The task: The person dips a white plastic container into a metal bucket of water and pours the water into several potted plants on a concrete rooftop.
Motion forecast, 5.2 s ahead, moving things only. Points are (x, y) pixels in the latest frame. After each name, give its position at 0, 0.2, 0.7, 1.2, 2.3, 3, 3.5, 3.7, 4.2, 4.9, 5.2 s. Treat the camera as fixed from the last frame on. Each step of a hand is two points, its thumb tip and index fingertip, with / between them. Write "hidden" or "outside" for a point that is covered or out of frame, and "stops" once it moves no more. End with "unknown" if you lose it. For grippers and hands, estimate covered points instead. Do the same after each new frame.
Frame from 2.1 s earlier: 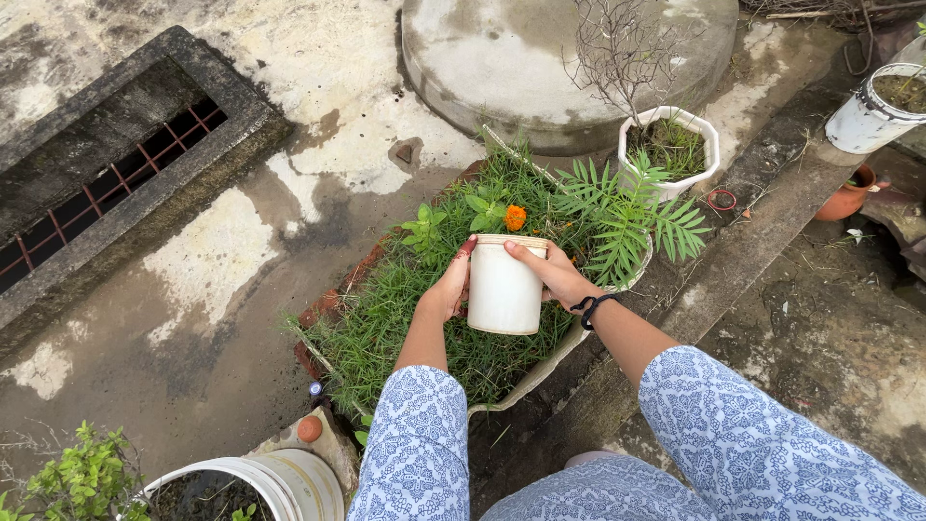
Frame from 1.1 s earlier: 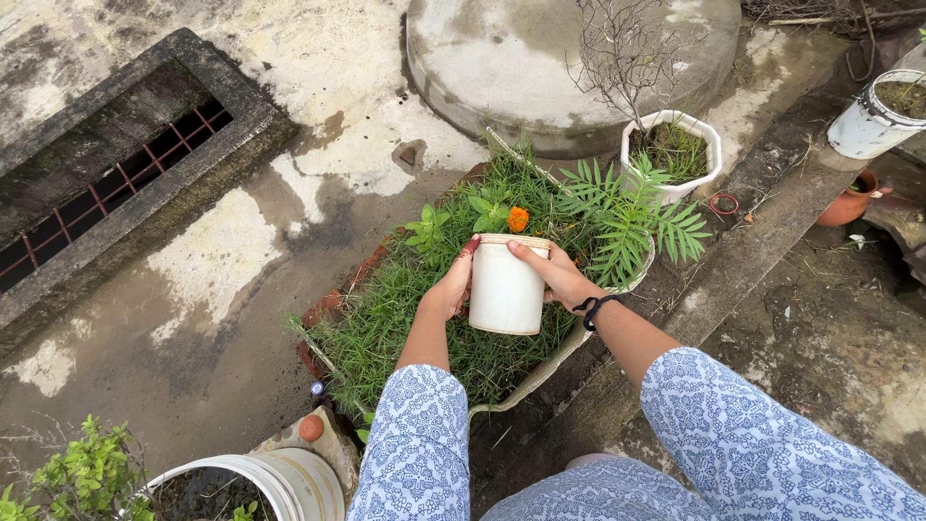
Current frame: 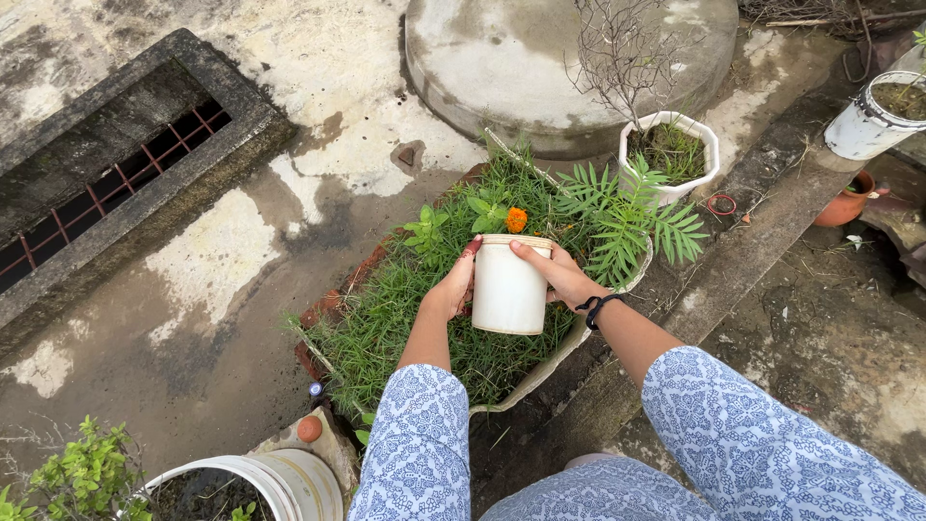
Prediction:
left hand: (477, 236)/(489, 273) (479, 235)/(496, 277) (481, 235)/(494, 273) (481, 234)/(492, 272) (480, 233)/(492, 273) (481, 234)/(491, 271) (479, 234)/(491, 273) (479, 235)/(489, 270) (479, 234)/(489, 272) (482, 231)/(483, 248) (483, 231)/(481, 247)

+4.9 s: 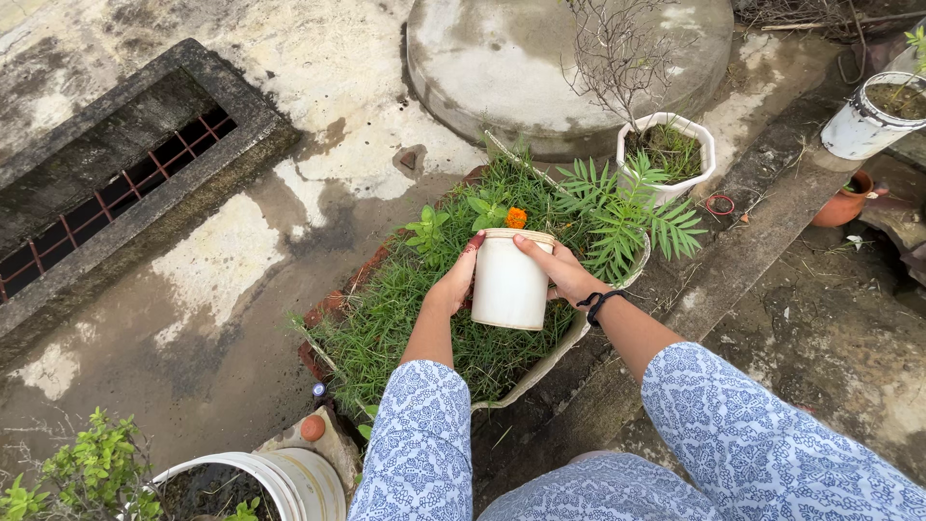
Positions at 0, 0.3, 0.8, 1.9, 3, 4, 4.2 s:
left hand: (482, 231)/(483, 248) (484, 231)/(482, 248) (485, 232)/(488, 254) (486, 234)/(492, 269) (501, 239)/(499, 260) stops
right hand: (521, 239)/(523, 243) (524, 238)/(525, 240) (526, 238)/(526, 242) (530, 240)/(527, 246) (538, 239)/(536, 249) (542, 231)/(538, 243) (543, 231)/(537, 244)

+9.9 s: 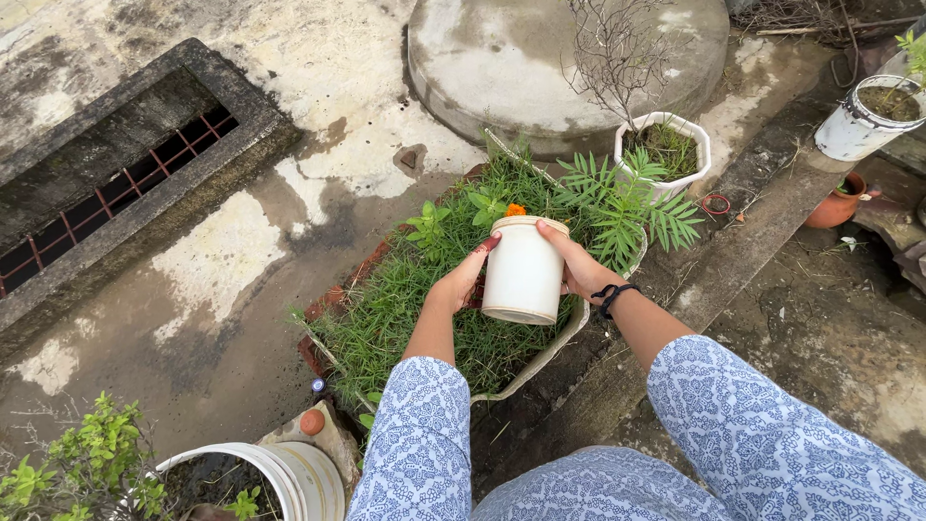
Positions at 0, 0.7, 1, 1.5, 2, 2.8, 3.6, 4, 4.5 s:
white plastic container: (524, 271) (524, 269) (526, 269) (526, 267) (527, 265) (534, 246) (541, 215) stops
left hand: (497, 234)/(499, 259) (496, 233)/(495, 255) (498, 233)/(498, 256) (501, 230)/(497, 252) (499, 230)/(495, 252) (508, 212)/(506, 232) (514, 177)/(507, 192) (516, 178)/(509, 195) (520, 186)/(509, 201)
right hand: (543, 223)/(531, 242) (543, 221)/(533, 240) (546, 221)/(531, 238) (548, 217)/(534, 235) (549, 216)/(535, 236) (564, 198)/(546, 218) (586, 163)/(552, 184) stops

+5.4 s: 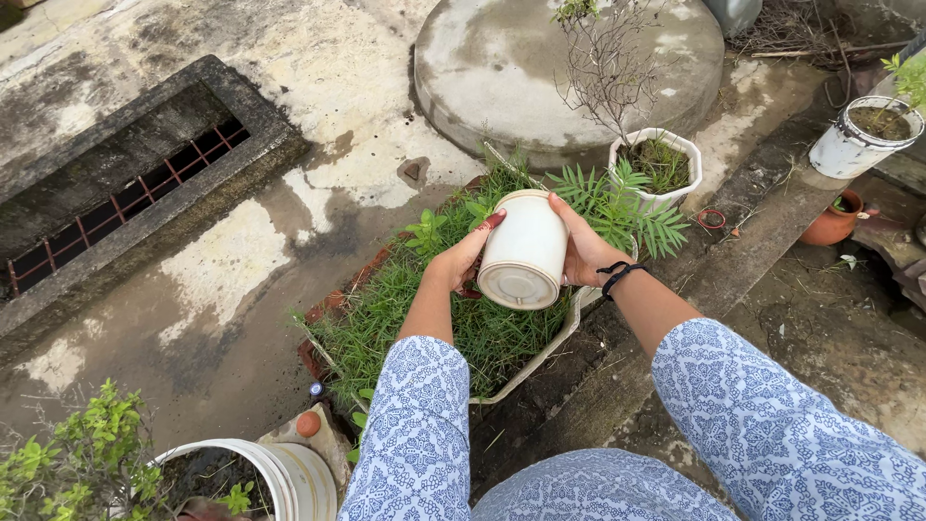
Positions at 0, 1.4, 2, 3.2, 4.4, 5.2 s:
white plastic container: (525, 250) (349, 344) (264, 487) outside outside outside
left hand: (503, 213)/(491, 236) (298, 339)/(329, 339) (160, 517)/(220, 459) outside outside outside
right hand: (555, 194)/(529, 226) (333, 303)/(333, 318) (219, 454)/(225, 445) outside outside outside

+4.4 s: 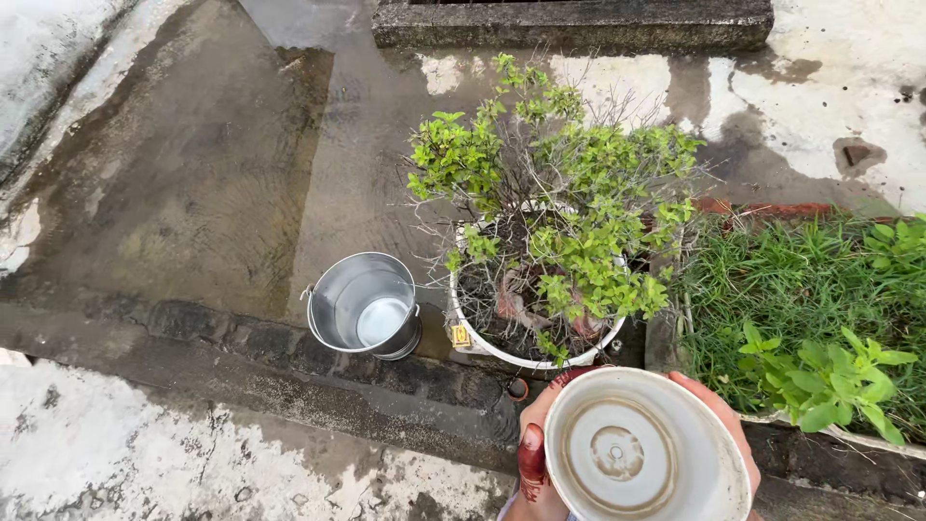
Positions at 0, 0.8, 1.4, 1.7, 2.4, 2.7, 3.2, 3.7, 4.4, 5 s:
white plastic container: (644, 449) (484, 365) (339, 286) (330, 273) (382, 261) (383, 264) (387, 275) (385, 276) (385, 279) (364, 247)
left hand: (510, 407)/(597, 359) (389, 392)/(437, 347) (266, 279)/(314, 259) (274, 237)/(305, 247) (367, 241)/(358, 248) (364, 251)/(356, 253) (371, 276)/(364, 268) (354, 267)/(368, 277) (355, 268)/(363, 279) (338, 260)/(361, 263)
right hand: (670, 457)/(690, 357) (516, 420)/(495, 282) (318, 265)/(342, 220) (313, 236)/(345, 208) (379, 223)/(417, 237) (379, 232)/(416, 238) (382, 250)/(418, 247) (369, 264)/(402, 246) (370, 261)/(402, 250) (359, 273)/(382, 259)

